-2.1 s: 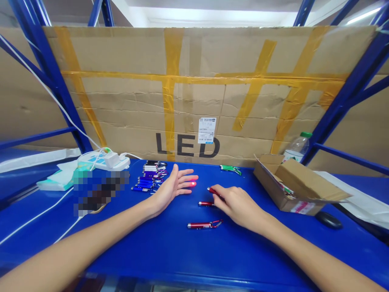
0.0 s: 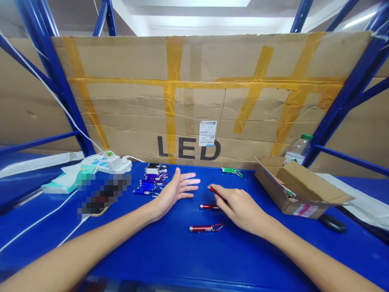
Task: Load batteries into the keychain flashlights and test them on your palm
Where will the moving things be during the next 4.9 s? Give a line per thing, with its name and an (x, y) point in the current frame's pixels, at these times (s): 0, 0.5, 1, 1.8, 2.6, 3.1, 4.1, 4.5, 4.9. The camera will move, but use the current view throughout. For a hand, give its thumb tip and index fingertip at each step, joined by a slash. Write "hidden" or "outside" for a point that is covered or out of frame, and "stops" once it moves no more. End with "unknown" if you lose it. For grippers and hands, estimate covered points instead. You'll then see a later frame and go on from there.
red keychain flashlight: (213, 190) (211, 192) (208, 202) (210, 198) (209, 199) (210, 198) (207, 194) stops
red keychain flashlight: (208, 207) (208, 207) (208, 207) (208, 207) (208, 207) (208, 207) (209, 202) (201, 221) (204, 218)
right hand: (216, 196)/(208, 191) (214, 198)/(207, 193) (211, 207)/(206, 211) (212, 203)/(205, 201) (212, 203)/(204, 200) (212, 203)/(205, 203) (215, 205)/(214, 206) (204, 231)/(199, 218) (206, 222)/(204, 221)

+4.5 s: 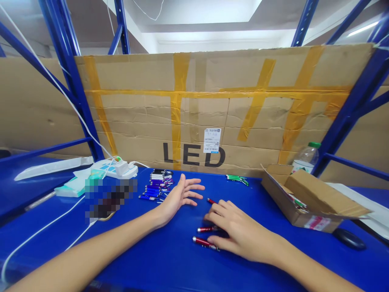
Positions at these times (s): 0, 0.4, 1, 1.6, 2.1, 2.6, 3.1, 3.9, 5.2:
red keychain flashlight: (206, 230) (209, 226) (211, 211) stops
red keychain flashlight: (204, 243) (206, 232) (210, 232) (215, 202) (217, 203) (221, 204) (224, 200) (216, 212) (216, 213)
right hand: (209, 240)/(204, 227) (212, 231)/(209, 230) (211, 234)/(210, 235) (218, 207)/(212, 207) (219, 209)/(213, 209) (220, 207)/(218, 209) (222, 203)/(219, 205) (218, 214)/(216, 218) (216, 214)/(213, 218)

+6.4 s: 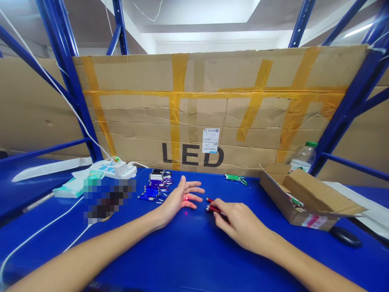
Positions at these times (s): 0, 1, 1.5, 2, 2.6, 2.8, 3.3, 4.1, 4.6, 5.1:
right hand: (216, 212)/(213, 216) (217, 214)/(215, 218) (218, 213)/(216, 217) (218, 206)/(216, 209) (218, 209)/(214, 211) (215, 217)/(212, 220) (214, 218)/(211, 221) (217, 208)/(215, 210) (215, 214)/(214, 217) (219, 222)/(218, 224)

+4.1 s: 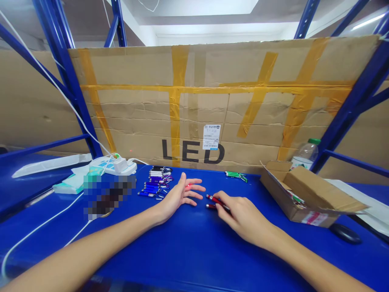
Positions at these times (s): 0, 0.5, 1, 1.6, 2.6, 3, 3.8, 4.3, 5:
red keychain flashlight: (218, 201) (217, 207) (217, 214) (215, 214) (216, 203) (214, 208) (214, 206) (217, 215) (215, 210)
left hand: (187, 170)/(203, 181) (188, 170)/(203, 182) (188, 170)/(203, 182) (189, 170)/(203, 182) (185, 169)/(200, 179) (184, 168)/(200, 179) (186, 168)/(200, 180) (186, 168)/(200, 179) (203, 195)/(203, 185)
right hand: (217, 205)/(214, 207) (215, 210)/(214, 213) (219, 218)/(218, 220) (219, 217)/(219, 216) (213, 204)/(217, 214) (212, 208)/(212, 217) (211, 208)/(211, 214) (219, 217)/(218, 216) (214, 211)/(215, 205)

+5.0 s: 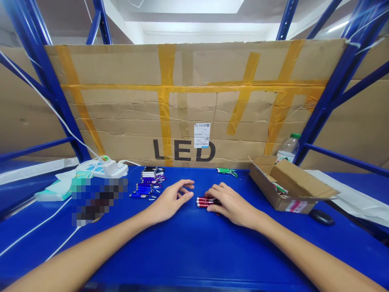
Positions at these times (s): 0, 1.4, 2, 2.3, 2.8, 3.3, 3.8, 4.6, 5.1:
red keychain flashlight: (205, 200) (225, 174) stops
red keychain flashlight: (205, 203) (225, 176) stops
red keychain flashlight: (205, 206) (226, 178) stops
bunch of blue keychain flashlights: (142, 191) (142, 191) (142, 191) (147, 192) (147, 193) (188, 203) (198, 202) stops
left hand: (195, 193)/(195, 183) (196, 203)/(199, 191) (149, 184)/(152, 180) (135, 199)/(142, 188) (134, 200)/(142, 189) (184, 212)/(188, 199) (198, 212)/(197, 195) (190, 208)/(186, 201) (187, 200)/(187, 201)
right hand: (206, 207)/(207, 201) (233, 177)/(228, 180) (231, 178)/(226, 179) (229, 179)/(225, 179) (228, 180)/(224, 180) (224, 182)/(220, 183) (204, 213)/(200, 197) (209, 204)/(210, 204) (209, 201)/(207, 203)

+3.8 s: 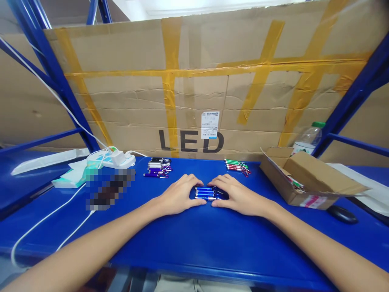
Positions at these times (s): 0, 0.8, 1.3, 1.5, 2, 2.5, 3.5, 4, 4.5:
left hand: (205, 202)/(204, 186) (196, 199)/(192, 192) (193, 191)/(193, 192) (193, 190)/(193, 192) (194, 195)/(195, 196) (200, 202)/(199, 186) (199, 200)/(198, 187) (199, 199)/(198, 184) (199, 199)/(199, 184)
right hand: (211, 205)/(206, 188) (215, 195)/(217, 196) (216, 193)/(214, 194) (216, 192)/(214, 194) (213, 197)/(214, 200) (210, 198)/(214, 196) (213, 202)/(215, 198) (211, 200)/(205, 188) (210, 199)/(207, 191)

